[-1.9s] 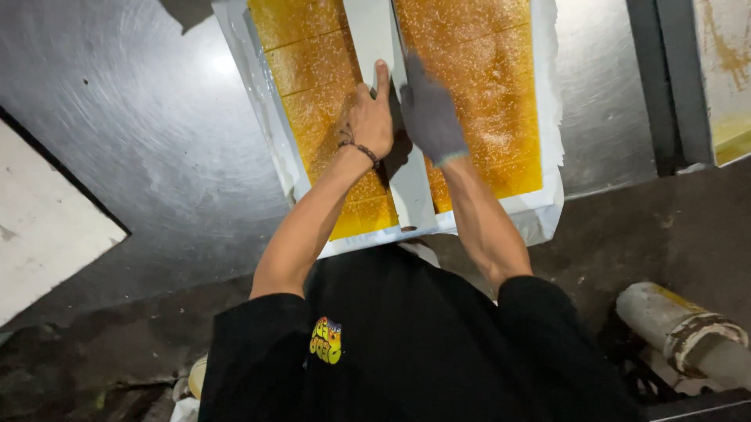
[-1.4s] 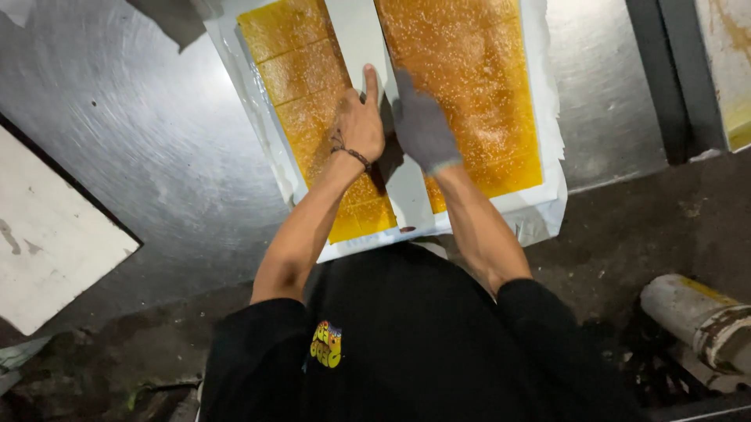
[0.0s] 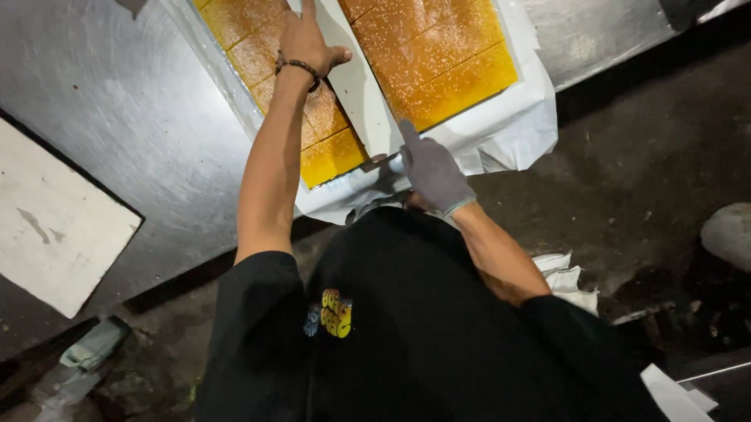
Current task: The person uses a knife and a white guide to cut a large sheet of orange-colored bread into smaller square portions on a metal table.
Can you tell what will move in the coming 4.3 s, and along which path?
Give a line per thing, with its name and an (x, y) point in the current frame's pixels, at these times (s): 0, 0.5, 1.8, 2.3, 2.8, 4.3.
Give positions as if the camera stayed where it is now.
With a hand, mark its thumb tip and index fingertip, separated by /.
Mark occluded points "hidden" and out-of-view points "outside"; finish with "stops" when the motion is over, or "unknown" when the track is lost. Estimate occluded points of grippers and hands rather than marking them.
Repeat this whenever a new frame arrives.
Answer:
white rectangular cutting guide: (333, 41) (337, 45) (355, 22) (368, 5) (356, 1) hidden
long knife with dark handle: (391, 111) (400, 121) (445, 80) (461, 64) (446, 60) (423, 24)
left hand: (348, 54)/outside (342, 46)/(315, 32) (378, 2)/outside outside outside unknown
right hand: (401, 145)/(402, 116) (410, 160)/(412, 130) (407, 144)/(424, 142) (421, 123)/(432, 122) (413, 123)/(422, 121) (423, 94)/(433, 57)

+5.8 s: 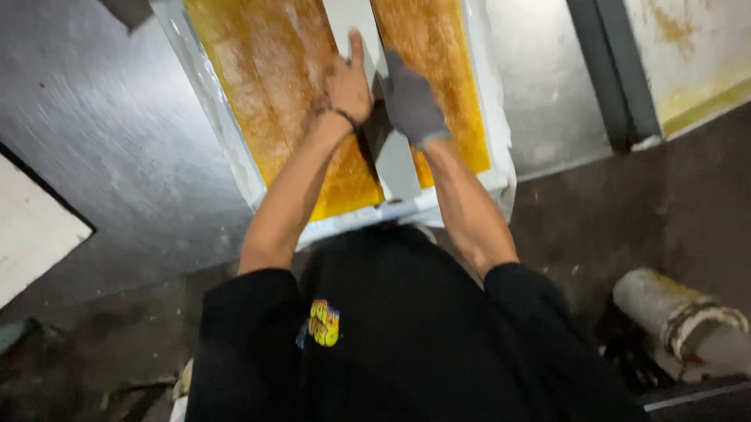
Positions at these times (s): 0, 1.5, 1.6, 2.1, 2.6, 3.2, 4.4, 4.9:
white rectangular cutting guide: (370, 74) (363, 81) (360, 80) (358, 79) (391, 80) (420, 70) (411, 62) (413, 74)
long knife with dark handle: (383, 49) (421, 160) (428, 182) (436, 211) (455, 146) (497, 129) (477, 115) (483, 110)
left hand: (368, 93)/(351, 28) (370, 78)/(345, 73) (369, 78)/(347, 68) (359, 66)/(342, 73) (407, 67)/(361, 19) (445, 51)/(395, 2) (443, 63)/(405, 23) unknown
right hand: (387, 84)/(391, 56) (427, 198)/(431, 172) (432, 214)/(435, 188) (445, 259)/(448, 233) (434, 190)/(444, 192) (452, 172)/(460, 171) (441, 160)/(446, 157) (443, 157)/(452, 158)

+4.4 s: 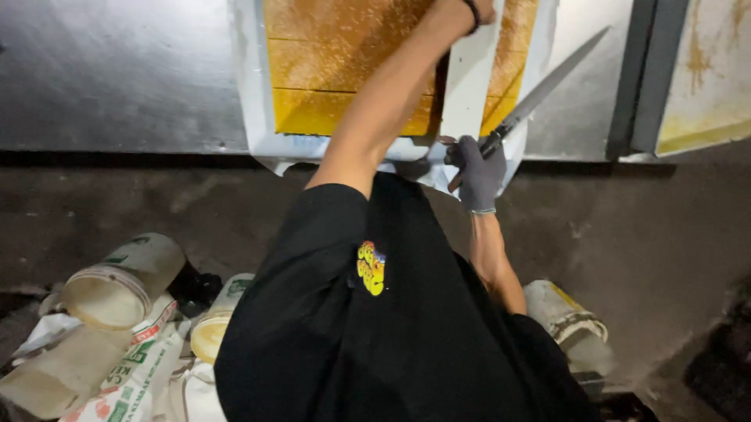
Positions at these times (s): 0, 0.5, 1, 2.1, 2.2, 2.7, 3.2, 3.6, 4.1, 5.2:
white rectangular cutting guide: (479, 23) (482, 36) hidden (426, 27) (427, 21) (424, 17) (415, 26) (400, 30) (399, 31) (393, 8)
long knife with dark handle: (524, 109) (531, 106) (564, 102) outside outside outside (466, 15) (449, 60) (437, 130) (421, 196)
right hand: (468, 140)/(472, 138) (470, 138)/(476, 142) (514, 135)/(537, 120) outside (470, 9)/outside (470, 16)/(479, 1) (455, 49)/(463, 36) (439, 102)/(445, 89) (430, 158)/(439, 138) (415, 242)/(422, 222)

